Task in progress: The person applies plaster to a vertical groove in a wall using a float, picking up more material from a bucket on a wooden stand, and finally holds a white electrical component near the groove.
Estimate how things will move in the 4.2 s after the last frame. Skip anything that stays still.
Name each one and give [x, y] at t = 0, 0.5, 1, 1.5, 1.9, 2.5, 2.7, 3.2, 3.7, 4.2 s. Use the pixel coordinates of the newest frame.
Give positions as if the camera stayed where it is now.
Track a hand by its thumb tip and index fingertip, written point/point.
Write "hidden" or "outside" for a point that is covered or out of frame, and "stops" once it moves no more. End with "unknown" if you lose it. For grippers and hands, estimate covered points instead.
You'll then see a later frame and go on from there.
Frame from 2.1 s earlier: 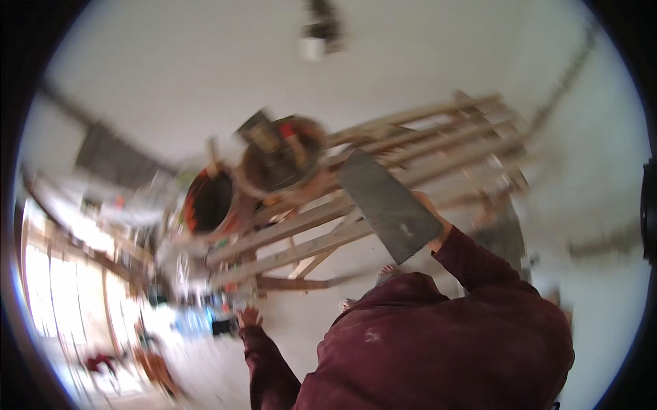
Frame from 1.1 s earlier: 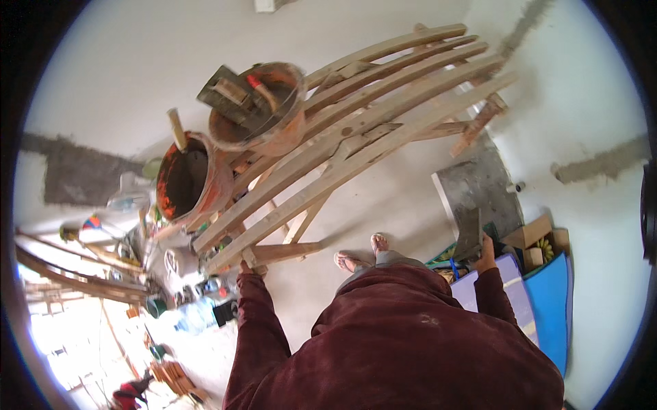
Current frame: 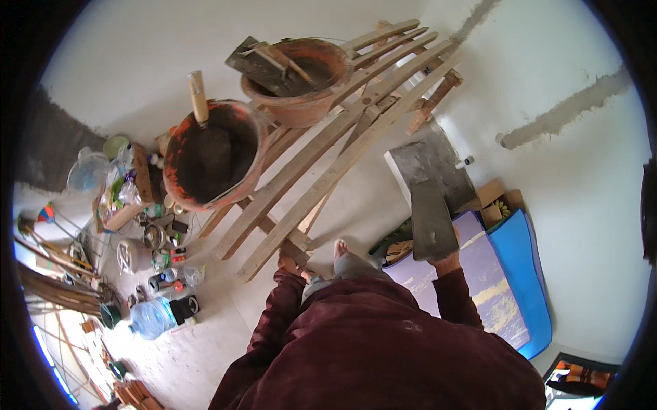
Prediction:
dark plastering float: [432, 219] [412, 218] [404, 76] [349, 72] [364, 101] [366, 28] outside hidden hidden hidden
wooden slatted stand: [344, 143] [354, 153] [359, 136] stops
left hand: [288, 245]/[294, 241] [331, 268]/[334, 266] [253, 318]/[253, 315] [174, 283]/[176, 281] [161, 239]/[164, 241] [124, 38]/[122, 30] [138, 5]/outside [156, 2]/outside [150, 5]/outside [152, 5]/[138, 1]
right hand: [434, 226]/[429, 213] [432, 213]/[413, 210] [427, 68]/[420, 58] [349, 60]/[368, 60] [363, 88]/[379, 91] [363, 21]/[379, 22] outside unknown

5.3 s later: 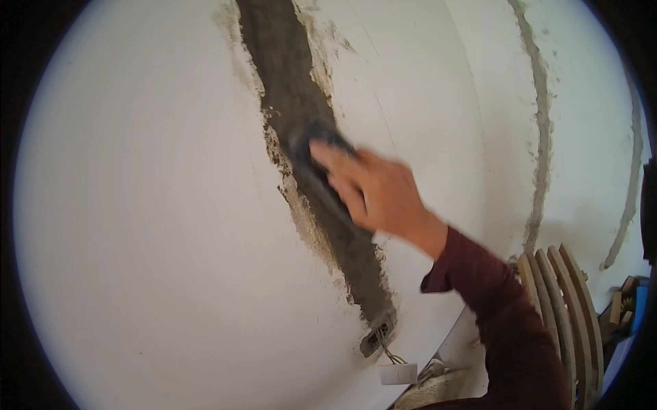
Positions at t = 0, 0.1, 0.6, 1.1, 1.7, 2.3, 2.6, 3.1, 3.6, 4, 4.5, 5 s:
dark plastering float: [328, 179] [352, 47] [345, 33] [353, 151] [319, 39] [323, 91] outside [328, 13] [342, 45] [329, 91] [300, 58] [317, 19]
right hand: [332, 154]/[314, 128] [339, 20]/[329, 3] [333, 12]/outside [352, 133]/[340, 103] [304, 23]/[292, 5] [313, 66]/[295, 40] outside outside [320, 26]/[303, 3] [320, 73]/[295, 47] [291, 34]/[267, 23] outside

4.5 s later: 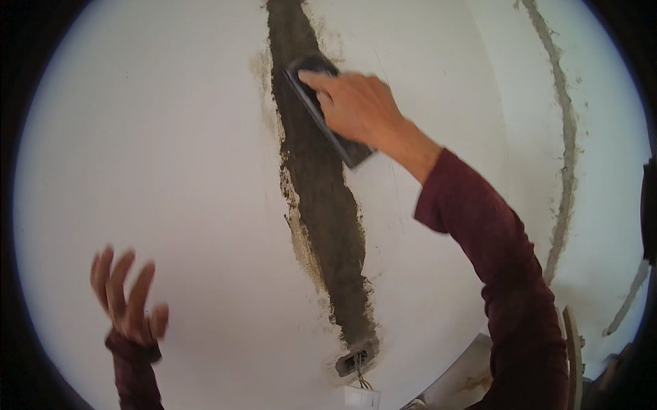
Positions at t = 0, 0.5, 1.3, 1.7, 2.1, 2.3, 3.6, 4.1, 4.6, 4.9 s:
dark plastering float: [328, 109] [349, 70] [363, 89] [368, 113] [361, 127] [337, 158] [341, 288] [340, 273] [323, 276] [404, 197]
left hand: [158, 304]/[141, 264] [260, 53]/[259, 21] [275, 363]/[252, 316] [198, 384]/[169, 363] [203, 387]/[173, 369] [198, 390]/[168, 370] [198, 385]/[169, 367] [200, 384]/[172, 369] [195, 388]/[167, 371] [201, 384]/[172, 368]
right hand: [322, 88]/[304, 73] [343, 50]/[330, 37] [349, 50]/[342, 33] [354, 74]/[346, 56] [351, 104]/[338, 82] [334, 132]/[326, 111] [339, 294]/[333, 272] [341, 289]/[334, 267] [335, 279]/[318, 257] [401, 167]/[407, 147]

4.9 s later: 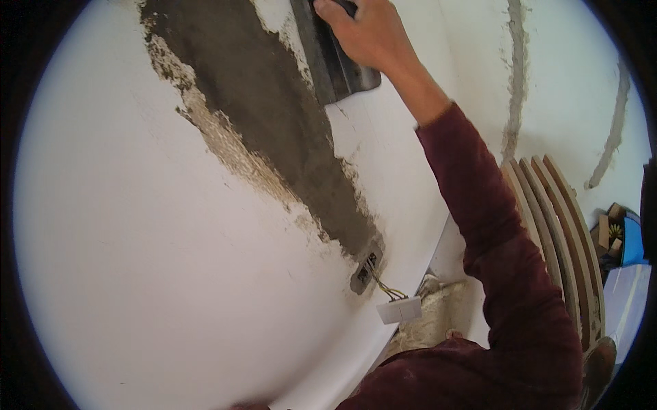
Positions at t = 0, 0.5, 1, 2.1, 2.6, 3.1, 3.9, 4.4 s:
dark plastering float: [336, 49] [307, 126] [297, 200] [366, 129] [396, 141] [478, 357] [592, 353] hidden
left hand: [235, 409]/outside outside outside outside/[214, 405] [234, 409]/[203, 409] [258, 394]/[222, 383] [238, 407]/[205, 391] outside/[205, 403]
right hand: [321, 11]/outside [308, 131]/[286, 94] [302, 185]/[269, 156] [362, 79]/[362, 46] [401, 123]/[404, 106] [487, 358]/[508, 316] [593, 349]/[600, 340] unknown

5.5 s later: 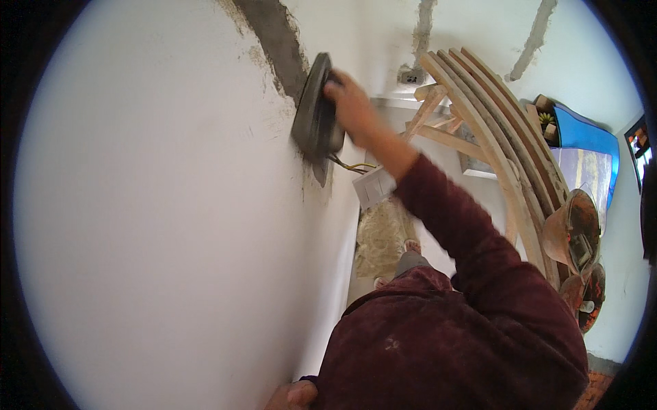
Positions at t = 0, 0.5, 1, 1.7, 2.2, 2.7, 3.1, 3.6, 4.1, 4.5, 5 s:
dark plastering float: [317, 108] [318, 105] [290, 64] [240, 41] [298, 65] [299, 78] [311, 90] [304, 78] [285, 44] [312, 55] [290, 16]
left hand: [286, 407]/outside [294, 403]/outside [288, 395]/outside [252, 393]/outside [243, 378]/[212, 409] [251, 381]/outside [256, 379]/[217, 405] [260, 389]/outside [254, 384]/[213, 407] stops
right hand: [325, 87]/[329, 73] [327, 83]/[329, 72] [295, 38]/outside [252, 18]/outside [300, 75]/[278, 60] [311, 84]/[286, 69] [323, 99]/[301, 92] [310, 82]/[287, 71] [300, 52]/[268, 38] [311, 63]/[288, 44] [300, 23]/[270, 0]

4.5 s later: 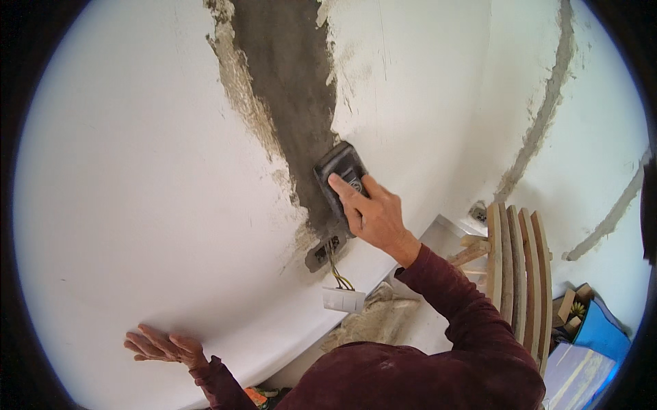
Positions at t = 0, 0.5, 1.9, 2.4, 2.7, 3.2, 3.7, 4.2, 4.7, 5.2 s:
dark plastering float: [345, 184] [338, 147] [250, 77] [364, 230] [283, 261] [302, 250] [315, 248] [295, 269] [448, 314] outside
left hand: [171, 338]/[138, 324] [171, 338]/[138, 324] [165, 348]/[130, 338] [161, 337]/[126, 320] [157, 347]/[125, 328] [168, 363]/[135, 343] [170, 360]/[139, 340] [170, 356]/[141, 338] [162, 360]/[135, 339] [218, 360]/[208, 331]
right hand: [345, 188]/[328, 168] [345, 155]/[327, 127] [259, 74]/[227, 46] [370, 225]/[381, 190] [290, 257]/[308, 224] [312, 242]/[332, 214] [317, 244]/[336, 220] [312, 248]/[331, 229] [453, 308]/[445, 292] outside

